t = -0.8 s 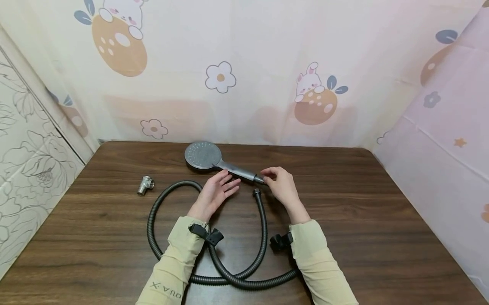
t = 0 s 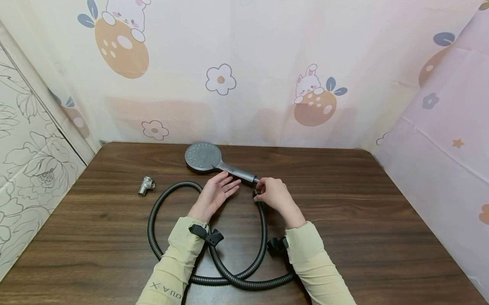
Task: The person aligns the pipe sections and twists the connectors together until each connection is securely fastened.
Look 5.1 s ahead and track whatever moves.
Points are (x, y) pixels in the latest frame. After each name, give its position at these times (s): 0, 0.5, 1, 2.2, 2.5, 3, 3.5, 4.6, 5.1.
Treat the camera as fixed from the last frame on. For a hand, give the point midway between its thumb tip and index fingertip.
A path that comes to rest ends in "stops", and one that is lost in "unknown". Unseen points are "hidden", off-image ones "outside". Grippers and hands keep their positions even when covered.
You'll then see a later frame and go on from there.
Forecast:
right hand: (263, 195) (264, 197) (263, 197) (255, 187) (254, 188) (253, 189) (251, 188) (250, 194) (247, 194)

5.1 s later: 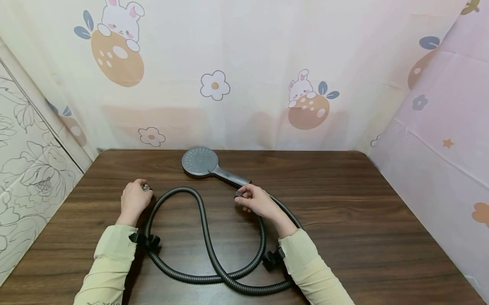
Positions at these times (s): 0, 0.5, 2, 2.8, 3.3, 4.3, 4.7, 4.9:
small chrome angle valve: (144, 188) (144, 188) (167, 183) (186, 181) (198, 180) (206, 182) stops
left hand: (152, 186) (153, 191) (173, 176) (192, 174) (203, 172) (212, 175) stops
right hand: (243, 198) (244, 197) (235, 196) (228, 196) (226, 192) (223, 189) stops

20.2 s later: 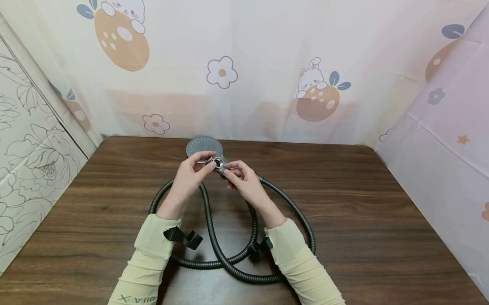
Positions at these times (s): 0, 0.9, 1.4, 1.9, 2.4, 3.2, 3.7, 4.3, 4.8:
right hand: (231, 171) (229, 175) (228, 176) (230, 176) (231, 175) (231, 176) (231, 175) (231, 179) (237, 188)

